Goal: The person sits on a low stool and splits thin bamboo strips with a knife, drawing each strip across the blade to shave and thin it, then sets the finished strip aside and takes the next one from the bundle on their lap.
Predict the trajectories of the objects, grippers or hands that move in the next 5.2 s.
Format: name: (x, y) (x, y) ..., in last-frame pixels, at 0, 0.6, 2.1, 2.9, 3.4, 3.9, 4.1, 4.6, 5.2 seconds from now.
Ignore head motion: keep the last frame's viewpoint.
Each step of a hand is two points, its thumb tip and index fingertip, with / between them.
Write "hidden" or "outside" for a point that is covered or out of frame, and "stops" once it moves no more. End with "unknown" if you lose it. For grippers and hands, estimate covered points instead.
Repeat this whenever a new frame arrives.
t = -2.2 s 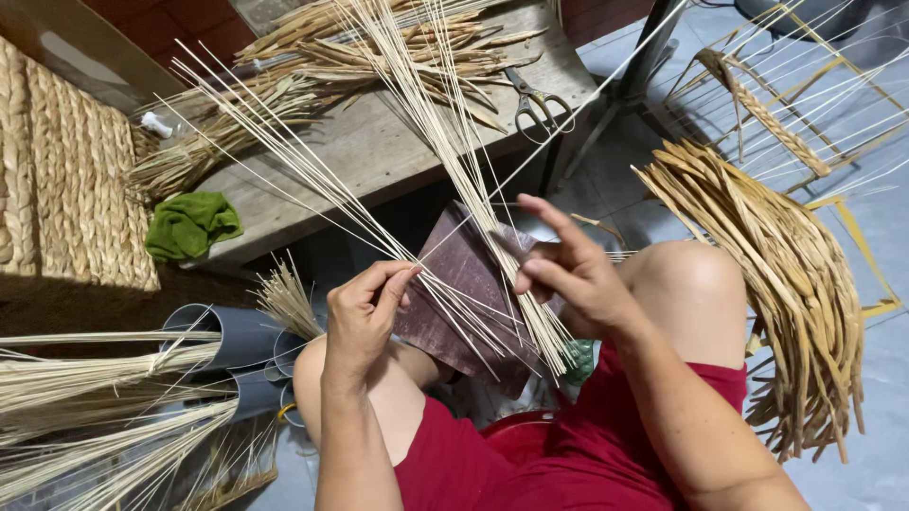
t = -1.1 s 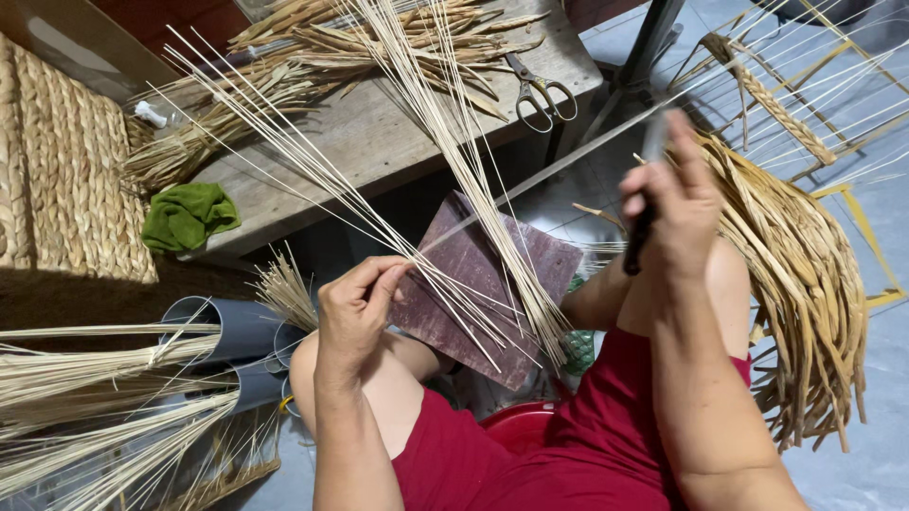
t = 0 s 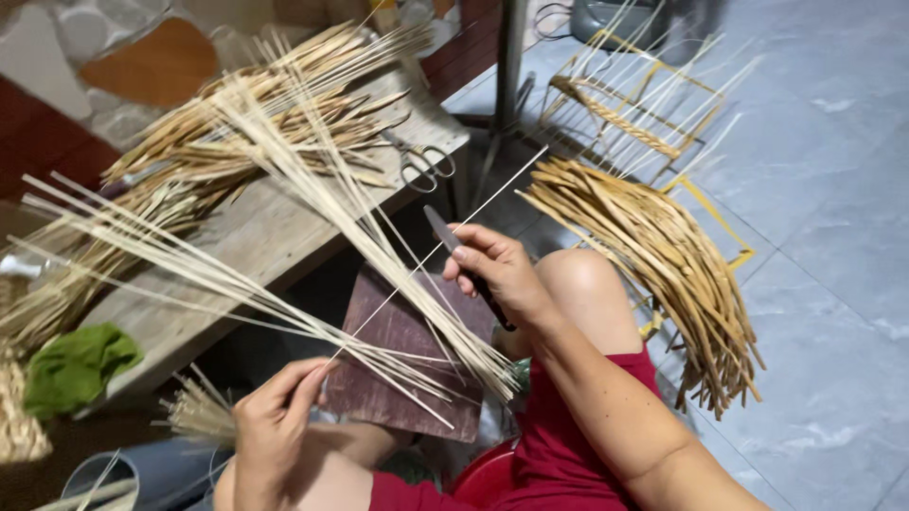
black-handled knife: (469, 267) (461, 297) (541, 206) (400, 263) (496, 216) (424, 254) (465, 220) (426, 213) (348, 257)
thin bamboo strip: (438, 250) (454, 211) (456, 232) (380, 221) (266, 191) (433, 211) (263, 232) (130, 236) hidden
left hand: (321, 372)/(328, 359) (362, 348)/(367, 336) (333, 335)/(338, 326) (296, 314)/(301, 308) (226, 339)/(232, 328) (331, 315)/(335, 304) (256, 273)/(275, 266) (156, 244)/(164, 234) (313, 264)/(334, 259)
right hand: (463, 251)/(448, 232) (454, 293)/(427, 265) (537, 186)/(524, 166) (389, 249)/(374, 232) (488, 181)/(486, 152) (425, 247)/(412, 230) (459, 200)/(448, 182) (415, 191)/(405, 177) (349, 262)/(341, 247)

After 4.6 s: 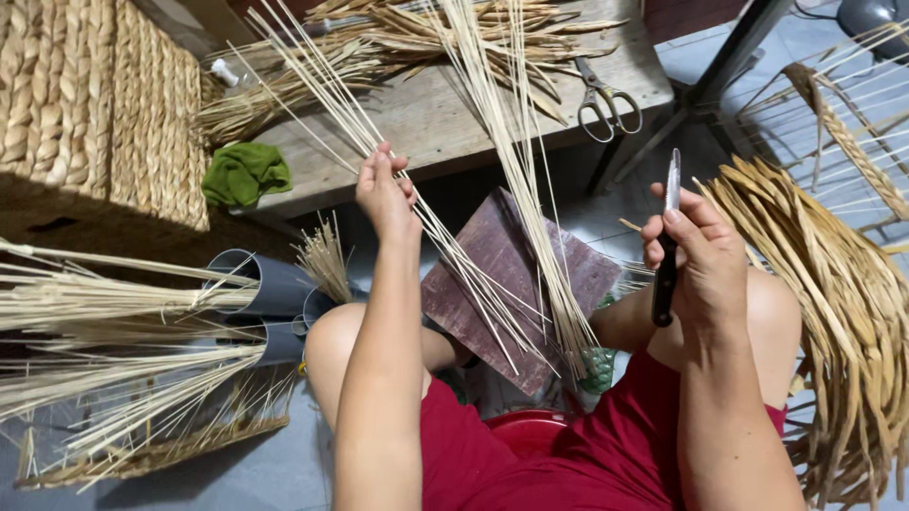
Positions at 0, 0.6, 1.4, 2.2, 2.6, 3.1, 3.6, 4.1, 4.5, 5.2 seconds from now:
black-handled knife: (668, 238) (557, 245) (433, 233) (435, 235) (429, 231) (538, 129) (578, 163) (584, 161) (628, 147) (668, 158)
left hand: (379, 151)/(387, 142) (526, 240)/(540, 240) (399, 205)/(403, 209) (401, 204)/(406, 209) (402, 207)/(407, 213) (394, 193)/(363, 186) (437, 214)/(425, 208) (458, 232)/(432, 218) (455, 218)/(412, 210) (589, 216)/(579, 199)
right hand: (672, 212)/(661, 188) (555, 250)/(550, 229) unknown

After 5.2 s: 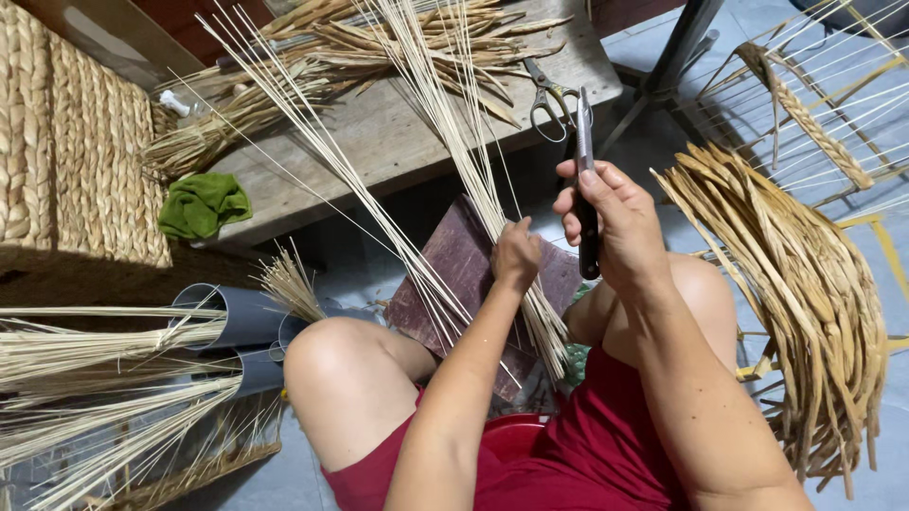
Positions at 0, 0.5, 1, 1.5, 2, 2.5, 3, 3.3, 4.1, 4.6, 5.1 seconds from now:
black-handled knife: (587, 185) (599, 231) (533, 326) (476, 321) (599, 220) (728, 198) (475, 290) (455, 293) (579, 231) (471, 271) (646, 209)
thin bamboo strip: hidden (501, 190) (537, 258) (500, 270) (472, 225) (447, 217) (467, 249) (460, 249) (367, 209) (452, 233) (434, 229)
left hand: (538, 233)/(527, 215) (512, 218)/(510, 196) (452, 350)/(465, 339) (405, 340)/(407, 327) (287, 318)/(294, 309) (282, 310)/(289, 302) (355, 315)/(365, 306) (380, 300)/(388, 289) (299, 287)/(309, 277) (337, 304)/(346, 297) (287, 294)/(295, 289)
right hand: (589, 172)/(568, 169) (595, 215)/(578, 190) (516, 311)/(492, 268) (463, 310)/(446, 282) (596, 190)/(589, 164) (750, 160)/(756, 132) (455, 275)/(438, 240) (438, 278)/(425, 263) (571, 205)/(565, 167) (461, 252)/(451, 222) (654, 170)/(656, 149)

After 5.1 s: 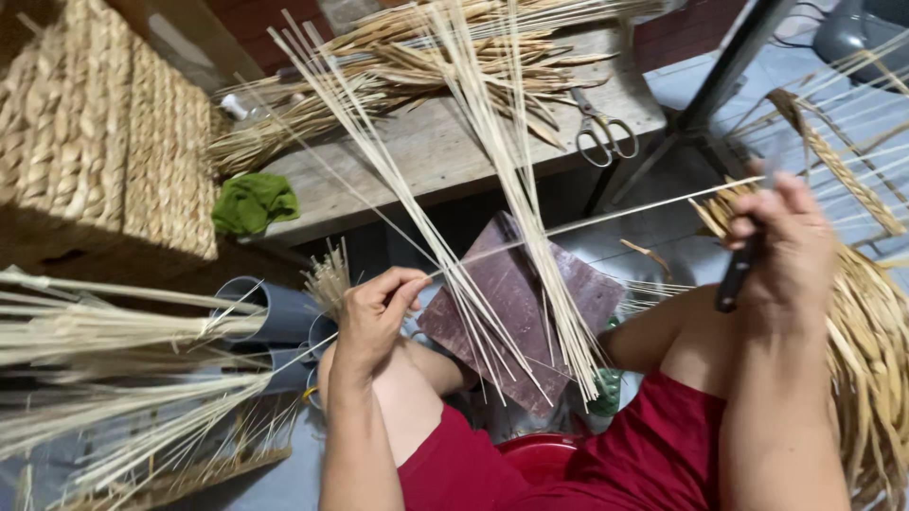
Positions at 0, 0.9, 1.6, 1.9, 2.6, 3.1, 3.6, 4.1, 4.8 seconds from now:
black-handled knife: (753, 227) (625, 256) (616, 284) (549, 293) (742, 229) (565, 300) (768, 225) (544, 324) (756, 222)
thin bamboo strip: (554, 231) (542, 242) (543, 214) (586, 239) (488, 212) (571, 242) (481, 207) (588, 253) (487, 188)
left hand: (416, 281)/(421, 277) (433, 290)/(440, 284) (447, 278)/(453, 271) (475, 293)/(483, 288) (404, 282)/(409, 276) (470, 294)/(478, 289) (393, 274)/(400, 267) (476, 299)/(482, 292) (382, 281)/(390, 275)
right hand: (766, 192)/(766, 173) (618, 234)/(611, 208) (601, 256)/(591, 215) (546, 282)/(529, 255) (749, 197)/(749, 170) (552, 278)/(535, 251) (787, 189)/(786, 159) (526, 306)/(505, 278) (768, 190)/(771, 159)

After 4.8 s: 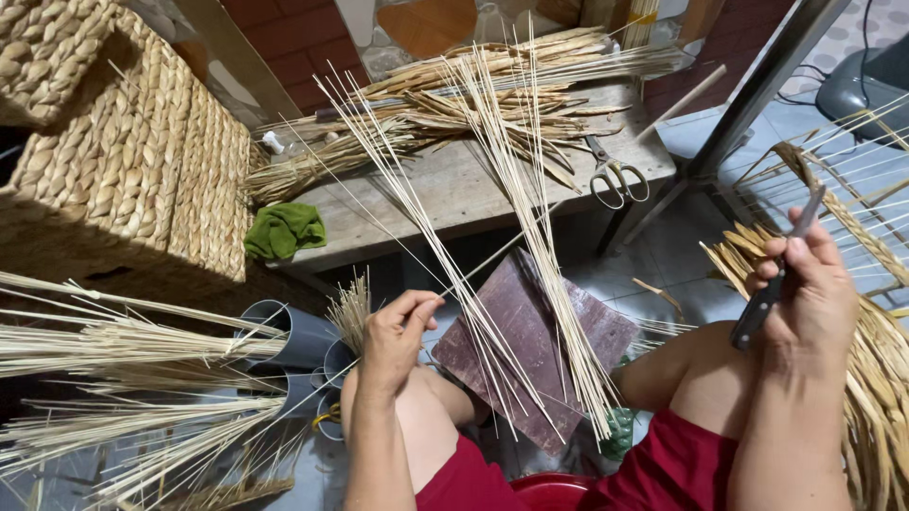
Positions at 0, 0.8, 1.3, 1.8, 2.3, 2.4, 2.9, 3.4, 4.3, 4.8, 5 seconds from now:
black-handled knife: (778, 267) (657, 303) (734, 303) (621, 321) (642, 308) (684, 290) (565, 335) (569, 319) (623, 292) (628, 296) (705, 280)
thin bamboo strip: (533, 227) (599, 277) (575, 255) (613, 280) (606, 280) (599, 279) (586, 293) (566, 284) (557, 281) (576, 278) (591, 273)
left hand: (434, 306)/(441, 301) (486, 322)/(491, 316) (479, 320)/(485, 314) (513, 323)/(515, 317) (504, 325)/(509, 319) (491, 322)/(496, 316) (516, 320)/(521, 311) (497, 318)/(500, 311) (482, 312)/(485, 304) (485, 320)/(489, 314) (473, 317)/(476, 312)
right hand: (788, 239)/(789, 212) (655, 280)/(646, 256) (737, 277)/(733, 238) (613, 305)/(599, 279) (641, 288)/(634, 268) (687, 268)/(680, 247) (564, 323)/(549, 297) (565, 305)/(555, 286) (616, 276)/(611, 255) (626, 278)/(620, 258) (709, 252)/(707, 229)

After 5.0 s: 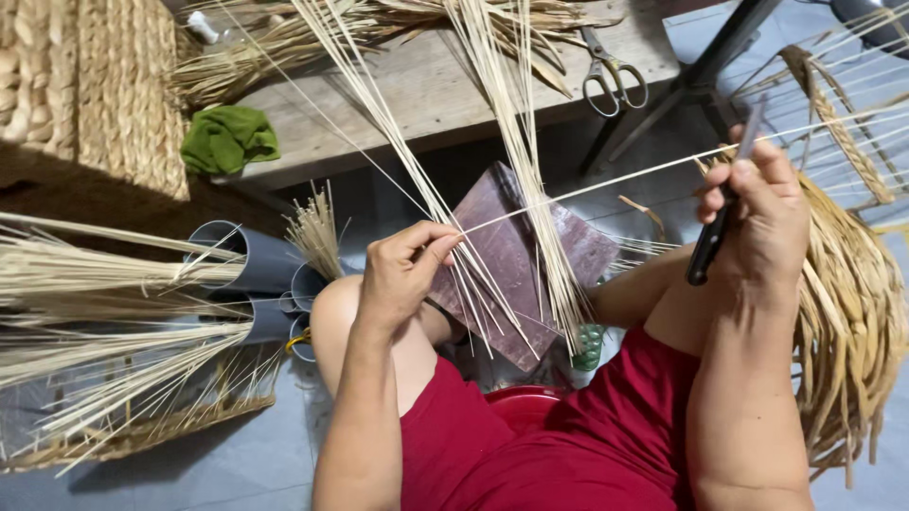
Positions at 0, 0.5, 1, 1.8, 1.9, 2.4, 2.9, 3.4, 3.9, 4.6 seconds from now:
black-handled knife: (726, 194) (598, 239) (592, 243) (576, 250) (588, 245) (584, 258) (667, 213) (679, 223) (660, 228) (655, 228)
thin bamboo strip: (596, 186) (620, 177) (613, 184) (622, 186) (623, 183) (623, 190) (620, 186) (660, 187) (679, 157) (683, 159)
left hand: (454, 238)/(458, 233) (507, 237)/(511, 231) (504, 238)/(508, 234) (518, 240)/(521, 238) (512, 242)/(516, 240) (515, 246)/(518, 244) (484, 244)/(488, 241) (532, 235)/(524, 200) (595, 221)/(601, 207) (598, 222)/(606, 208)
right hand: (738, 160)/(737, 133) (592, 218)/(577, 190) (587, 221)/(572, 197) (567, 235)/(550, 215) (583, 226)/(567, 204) (571, 245)/(557, 220) (667, 188)/(662, 160) (680, 206)/(673, 176) (658, 209)/(665, 160) (652, 217)/(670, 160)

